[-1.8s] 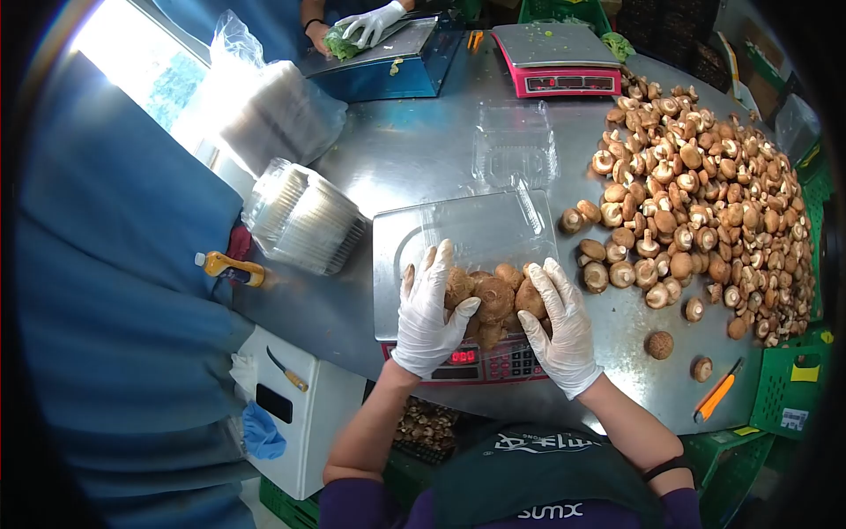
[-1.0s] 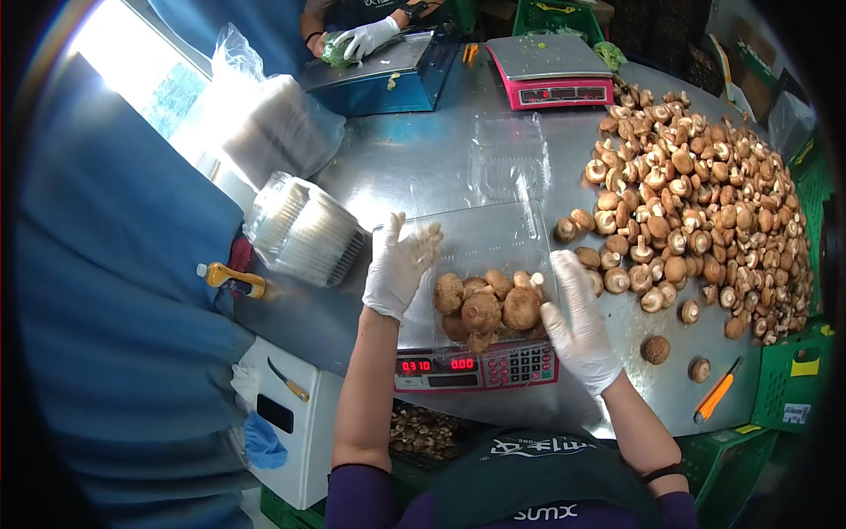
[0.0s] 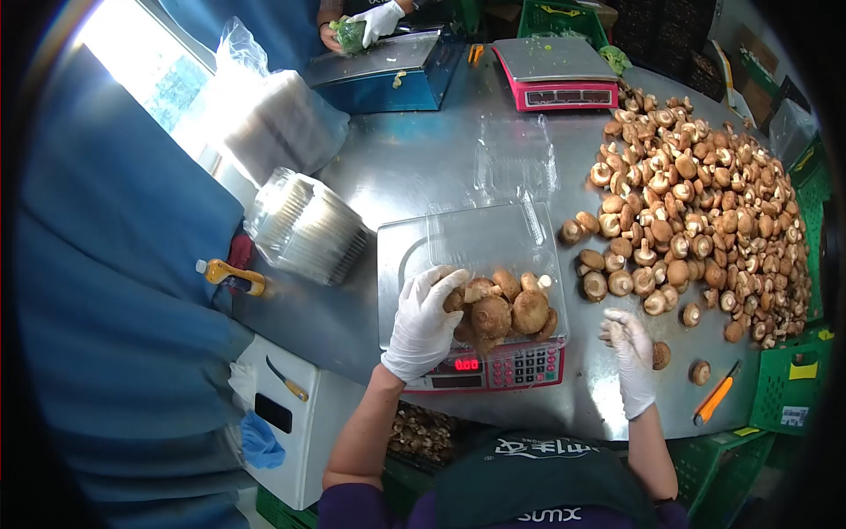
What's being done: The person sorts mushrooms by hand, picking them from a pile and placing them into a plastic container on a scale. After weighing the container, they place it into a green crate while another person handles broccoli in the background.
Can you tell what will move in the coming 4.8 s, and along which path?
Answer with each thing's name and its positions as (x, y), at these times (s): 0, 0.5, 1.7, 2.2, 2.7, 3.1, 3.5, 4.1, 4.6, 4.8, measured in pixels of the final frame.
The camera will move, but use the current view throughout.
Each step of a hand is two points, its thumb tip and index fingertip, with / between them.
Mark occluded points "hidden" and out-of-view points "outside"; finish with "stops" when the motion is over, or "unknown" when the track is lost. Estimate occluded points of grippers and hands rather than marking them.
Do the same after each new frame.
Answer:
brown shiitake mushroom: (452, 295) (414, 361) hidden hidden hidden hidden hidden hidden hidden hidden
speckled brown shiitake mushroom: (658, 354) (660, 356) (479, 330) (465, 292) (447, 288) stops
large dark shiitake mushroom: (490, 316) (490, 316) (490, 316) (490, 316) (490, 316) (490, 316) (490, 316) (489, 308) (480, 297) (476, 292)
tan shiitake mushroom: (530, 311) (530, 311) (530, 311) (530, 311) (530, 311) (530, 311) (530, 311) (521, 312) (507, 299) (523, 306)
left hand: (451, 315)/(463, 273) (416, 381)/(408, 339) (513, 351)/(493, 310) (459, 312)/(455, 276) (415, 295)/(409, 248) (329, 258)/(314, 235) (446, 292)/(438, 246) (484, 299)/(482, 265) (481, 297)/(487, 258) (503, 314)/(523, 277)
right hand: (613, 324)/(608, 313) (669, 352)/(676, 338) (588, 352)/(589, 325) (559, 343)/(561, 318) (548, 348)/(553, 319) (591, 322)/(595, 295) (574, 306)/(572, 284) (519, 333)/(528, 287) (508, 303)/(514, 276) (520, 312)/(526, 287)

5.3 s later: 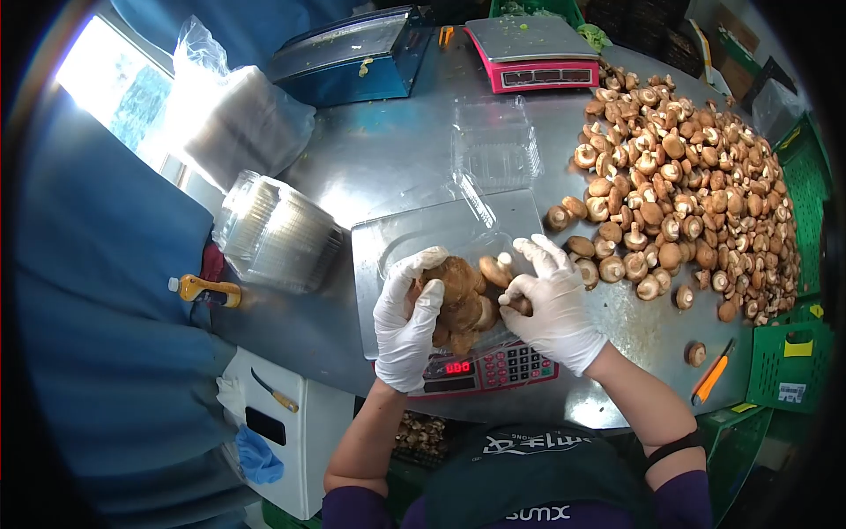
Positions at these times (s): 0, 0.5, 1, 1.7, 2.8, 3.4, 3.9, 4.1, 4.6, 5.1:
large dark shiitake mushroom: (451, 283) (455, 294) (458, 304) (458, 304) (458, 304) (465, 303) (465, 303) (465, 303) (465, 304) (402, 300)
tan shiitake mushroom: (520, 304) (619, 281) (646, 315) stops
round light brown shiitake mushroom: (611, 268) (611, 268) (611, 268) (611, 268) (611, 268) (611, 276) (614, 297) (610, 297) (534, 305) (496, 306)
left hand: (441, 288)/(429, 253) (507, 328)/(530, 289) (386, 291)/(377, 257) (308, 345)/(301, 324) (400, 265)/(372, 227) (450, 297)/(456, 262) (503, 333)/(530, 288) (501, 329)/(525, 284) (463, 330)/(466, 277) (417, 327)/(394, 276)
right hand: (508, 306)/(514, 292) (629, 278)/(625, 272) (655, 311)/(672, 292) (603, 345)/(602, 335) (654, 315)/(654, 307) (609, 285)/(608, 260) (627, 289)/(615, 275) (636, 290)/(615, 275) (517, 334)/(529, 284) (481, 335)/(489, 289)

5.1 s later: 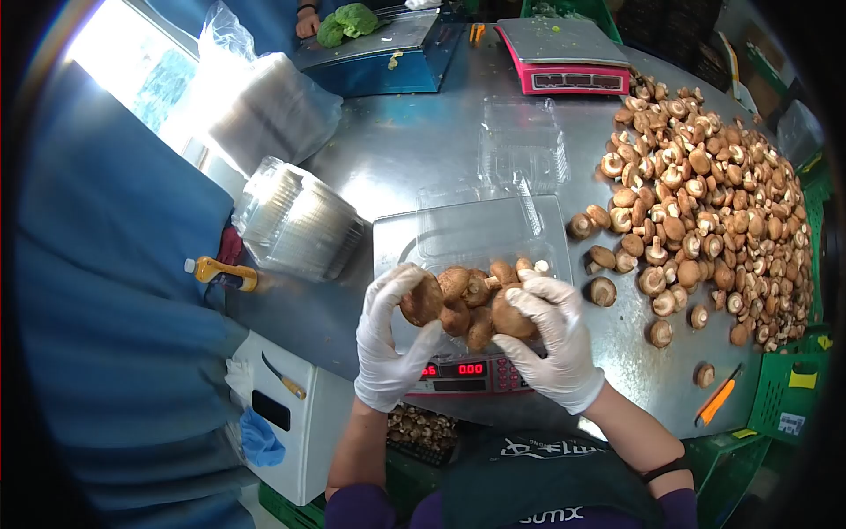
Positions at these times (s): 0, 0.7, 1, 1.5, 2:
large dark shiitake mushroom: (420, 299) (498, 312) (484, 295) stops
left hand: (433, 327)/(415, 275) (500, 343)/(504, 293) (480, 322)/(485, 281) (290, 278)/(287, 252) (420, 223)/(412, 216)
right hand: (497, 340)/(509, 296) (509, 348)/(516, 335) (511, 348)/(519, 335) (667, 310)/(667, 293) (639, 329)/(639, 311)

